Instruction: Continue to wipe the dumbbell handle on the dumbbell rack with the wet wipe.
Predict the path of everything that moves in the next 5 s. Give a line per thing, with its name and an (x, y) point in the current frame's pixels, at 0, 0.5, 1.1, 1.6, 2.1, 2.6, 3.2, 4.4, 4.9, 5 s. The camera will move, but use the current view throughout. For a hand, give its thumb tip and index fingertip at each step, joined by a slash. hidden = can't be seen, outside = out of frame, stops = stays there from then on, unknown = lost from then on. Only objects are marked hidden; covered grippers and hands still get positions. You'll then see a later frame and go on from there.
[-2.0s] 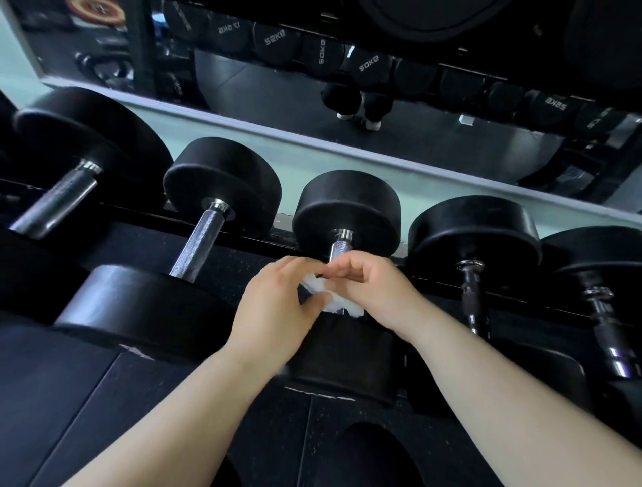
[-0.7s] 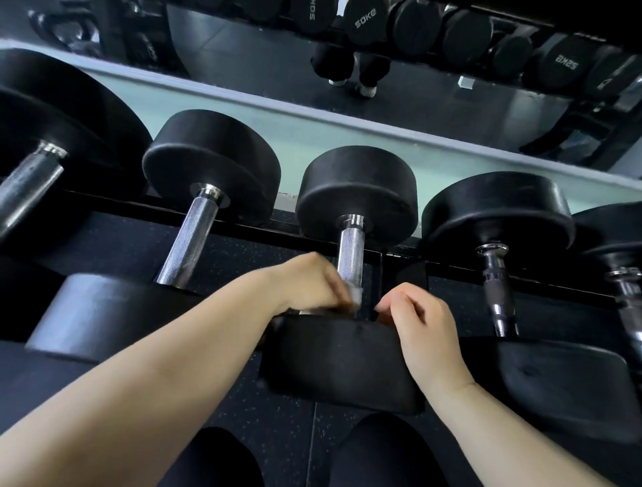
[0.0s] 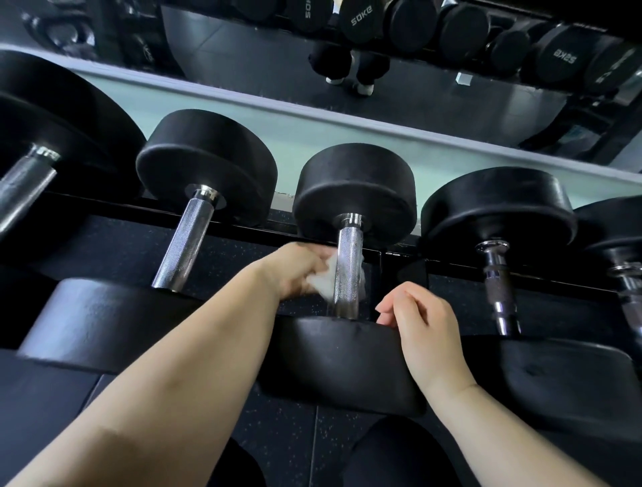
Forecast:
white wet wipe: (326, 278) (325, 278) (354, 258) (357, 300) (294, 261) (192, 227) (163, 244) (190, 237) (192, 282) (185, 264)
left hand: (319, 278)/(351, 263) (312, 284)/(345, 277) (336, 269)/(350, 273) (339, 284)/(358, 292) (283, 243)/(264, 210) (88, 298)/(105, 273) (75, 300)/(100, 273) (78, 296)/(103, 274) (77, 284)/(96, 271) (89, 273)/(99, 267)
right hand: (393, 300)/(377, 318) (393, 303)/(378, 318) (393, 302)/(380, 319) (394, 299)/(383, 316) (292, 260)/(285, 239) (191, 204)/(184, 201) (138, 258)/(160, 242) (197, 237)/(195, 234) (194, 272)/(188, 275) (178, 252)/(182, 251)

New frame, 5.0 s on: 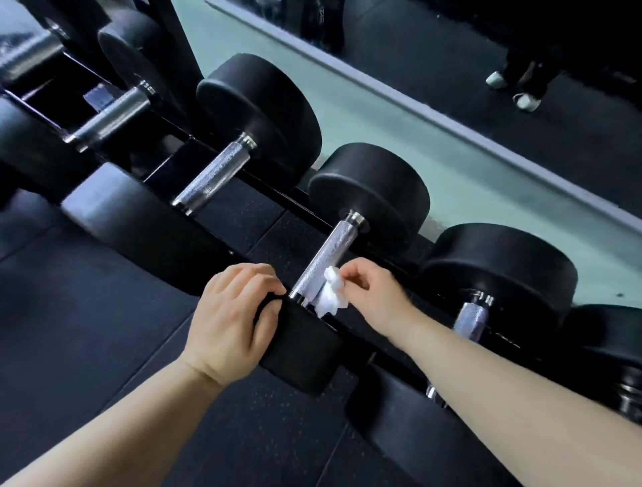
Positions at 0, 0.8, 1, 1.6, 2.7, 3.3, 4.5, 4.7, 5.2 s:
white wet wipe: (330, 292) (223, 232) (248, 224) (310, 254) (295, 275) (358, 255) (336, 297) (343, 291) (234, 206)
left hand: (277, 291)/(281, 284) (230, 235)/(204, 225) (254, 227)/(238, 205) (304, 270)/(309, 259) (283, 272)/(295, 257) (288, 279)/(283, 297) (286, 278)/(288, 293) (287, 277)/(288, 286) (135, 153)/(141, 171)
right hand: (326, 277)/(333, 283) (340, 272)/(325, 272) (295, 287)/(290, 312) (299, 306)/(302, 305) (299, 274)/(331, 255) (356, 255)/(352, 249) (335, 298)/(328, 303) (351, 293)/(354, 287) (246, 200)/(235, 188)

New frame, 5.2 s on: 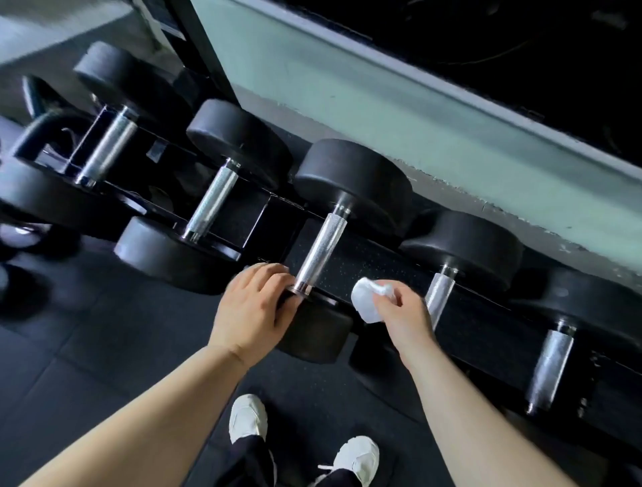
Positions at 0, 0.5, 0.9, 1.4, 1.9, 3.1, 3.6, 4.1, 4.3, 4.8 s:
white wet wipe: (369, 298) (325, 228) (316, 237) (333, 253) (333, 249) (320, 272) (283, 239) (311, 244) (329, 215) (318, 234)
left hand: (300, 284)/(289, 282) (300, 292)/(296, 289) (302, 285)/(296, 289) (303, 286)/(296, 286) (304, 287)/(296, 286) (306, 277)/(299, 246) (283, 223)/(280, 225) (313, 263)/(312, 257) (335, 233)/(336, 228) (327, 229)/(319, 228)
right hand: (374, 289)/(368, 284) (314, 244)/(320, 229) (313, 245)/(313, 251) (342, 246)/(335, 252) (332, 237)/(336, 240) (337, 267)/(329, 259) (344, 270)/(334, 281) (335, 274)/(324, 286) stops

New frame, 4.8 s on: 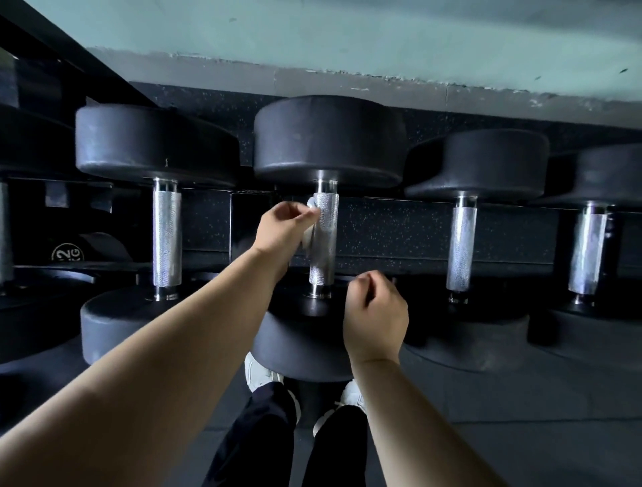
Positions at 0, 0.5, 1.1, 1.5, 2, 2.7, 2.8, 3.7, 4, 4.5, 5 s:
white wet wipe: (310, 223) (334, 211) (309, 268) (305, 268) (234, 288) (155, 197) (151, 206) (150, 265) (148, 208) (186, 201) (170, 221)
left hand: (317, 211)/(309, 217) (317, 212)/(321, 203) (299, 270)/(327, 264) (295, 266)/(313, 259) (212, 275)/(209, 249) (127, 333)/(132, 305) (126, 326)/(125, 305) (108, 311)/(113, 298) (123, 316)/(113, 301) stops
right hand: (363, 278)/(351, 290) (363, 277)/(350, 291) (365, 276)/(351, 289) (366, 279)/(350, 287) (285, 266)/(320, 217) (156, 202)/(163, 208) (152, 223)/(156, 221) (140, 278)/(143, 273) (141, 225)/(149, 222) (176, 191)/(181, 194) (162, 219)/(161, 221)

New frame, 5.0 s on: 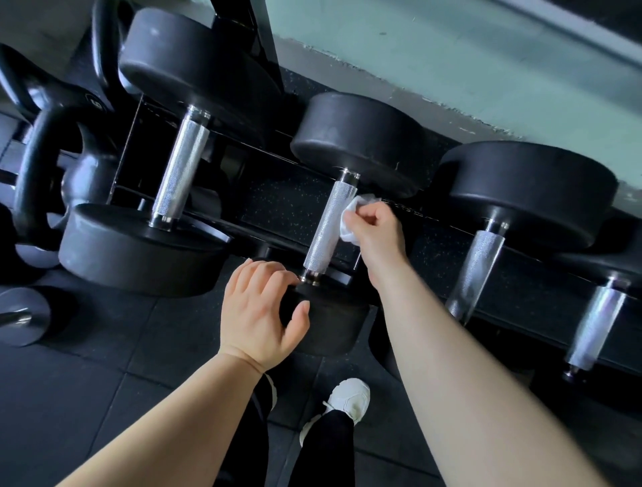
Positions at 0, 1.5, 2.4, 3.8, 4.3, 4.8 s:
white wet wipe: (354, 218) (293, 217) (313, 224) (319, 204) (267, 245) (200, 234)
left hand: (302, 294)/(293, 277) (290, 202)/(285, 197) (330, 216)/(324, 218) (316, 208)/(340, 191) (252, 233)/(267, 227) (138, 219)/(142, 218)
right hand: (342, 212)/(351, 216) (369, 277)/(354, 270) (363, 280)/(343, 276) (362, 281)/(344, 279) (348, 260)/(346, 259) (207, 221)/(202, 208)

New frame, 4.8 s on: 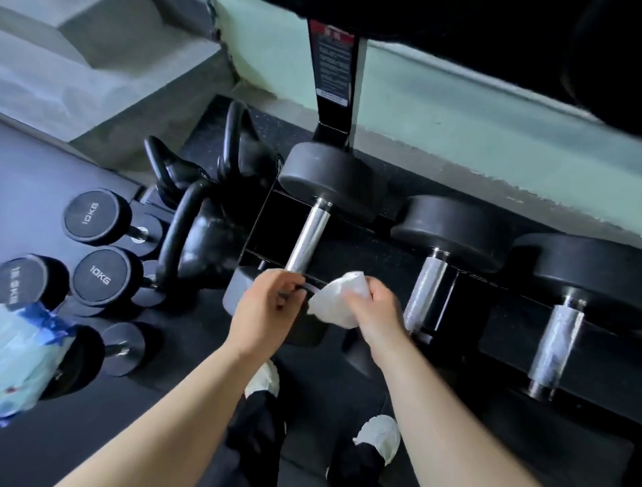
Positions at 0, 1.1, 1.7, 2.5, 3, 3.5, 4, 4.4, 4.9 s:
white wet wipe: (338, 299) (303, 211) (294, 247) (324, 233) (318, 238) (313, 254) (287, 264) (274, 232) (294, 237)
left hand: (299, 287)/(307, 287) (265, 271)/(265, 268) (264, 271)/(266, 272) (264, 271)/(266, 273) (264, 270)/(266, 274) (264, 270)/(261, 255) (282, 269)/(284, 256) (274, 227)/(271, 223) (293, 244)/(295, 238)
right hand: (343, 289)/(341, 280) (301, 217)/(304, 224) (298, 262)/(291, 264) (320, 228)/(320, 228) (313, 232)/(312, 235) (309, 241)/(308, 252) (292, 255)/(284, 257) (308, 253)/(305, 268) (313, 263)/(305, 280)

